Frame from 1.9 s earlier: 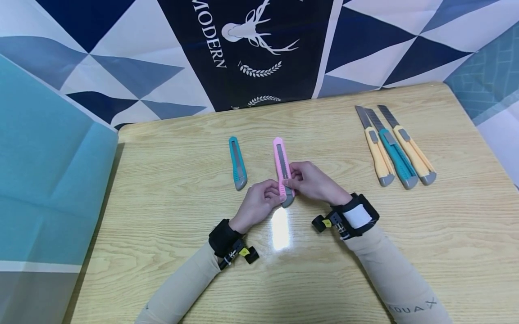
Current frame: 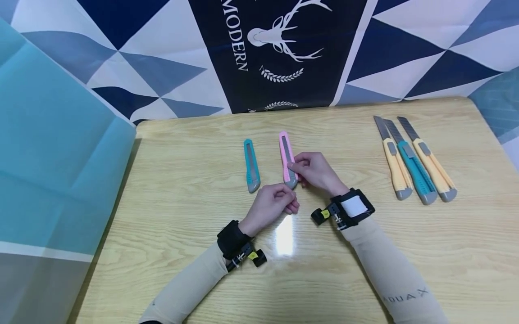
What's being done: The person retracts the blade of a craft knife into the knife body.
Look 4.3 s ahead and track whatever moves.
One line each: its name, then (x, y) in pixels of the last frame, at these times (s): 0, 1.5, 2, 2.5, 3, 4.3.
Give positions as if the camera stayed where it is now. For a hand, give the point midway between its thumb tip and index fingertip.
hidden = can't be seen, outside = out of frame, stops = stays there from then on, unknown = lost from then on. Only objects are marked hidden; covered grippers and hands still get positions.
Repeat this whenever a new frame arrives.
pink craft knife: (288, 160) (273, 161) stops
left hand: (305, 197) (307, 198) (309, 201) (310, 204) (311, 206) (315, 212)
right hand: (298, 165) (287, 167) (291, 164) (317, 144) (383, 140) (406, 171)

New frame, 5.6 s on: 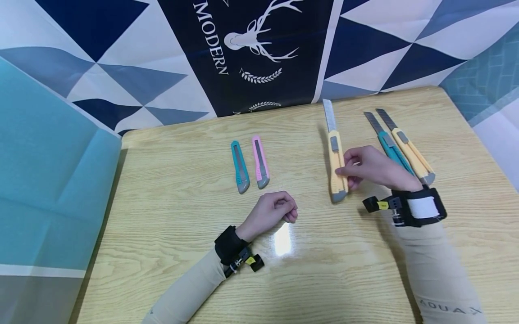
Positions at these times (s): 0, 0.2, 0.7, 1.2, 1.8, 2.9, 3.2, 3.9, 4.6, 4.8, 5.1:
yellow craft knife: (337, 166) (326, 170) (304, 177) (300, 179) (304, 181) stops
right hand: (348, 171) (336, 176) (313, 185) (312, 184) (316, 160) (314, 163) (314, 163) (313, 165) stops

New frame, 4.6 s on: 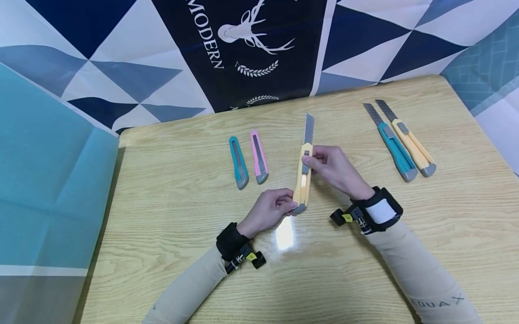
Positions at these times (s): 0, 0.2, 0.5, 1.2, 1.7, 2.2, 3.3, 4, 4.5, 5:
right hand: (311, 160) (310, 161) (310, 161) (310, 166) (309, 169) (309, 171) (307, 174) stops

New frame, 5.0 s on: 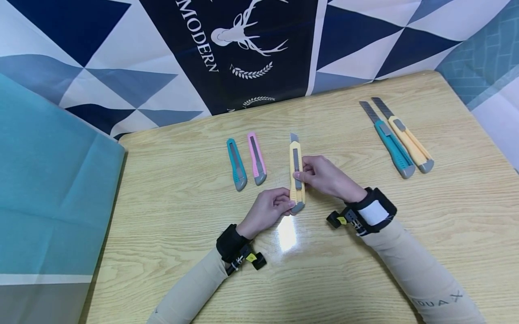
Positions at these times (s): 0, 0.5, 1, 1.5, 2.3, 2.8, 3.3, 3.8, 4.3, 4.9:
right hand: (304, 176) (303, 176) (302, 177) (302, 178) (305, 184) (305, 185) (305, 187) stops

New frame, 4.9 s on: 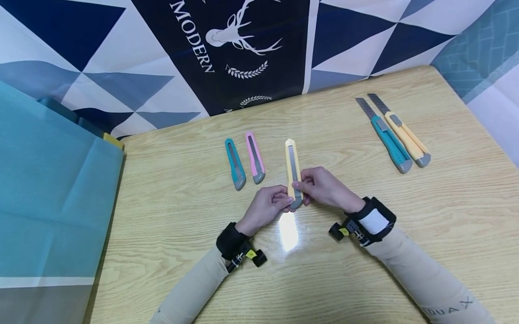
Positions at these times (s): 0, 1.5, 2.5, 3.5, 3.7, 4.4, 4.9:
yellow craft knife: (294, 174) (289, 169) (280, 152) stops
right hand: (303, 187) (302, 176) (290, 155) (289, 155) (290, 154) (309, 151) (373, 120)

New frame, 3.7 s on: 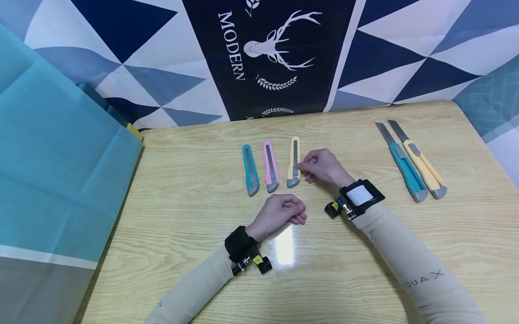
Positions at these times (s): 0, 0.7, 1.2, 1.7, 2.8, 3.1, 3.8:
teal craft knife: (408, 171) (408, 171) (408, 171) (407, 171) (346, 174) (323, 181) (312, 186)
right hand: (308, 167) (327, 166) (394, 144) (416, 158) (353, 169) (331, 177) (322, 178)

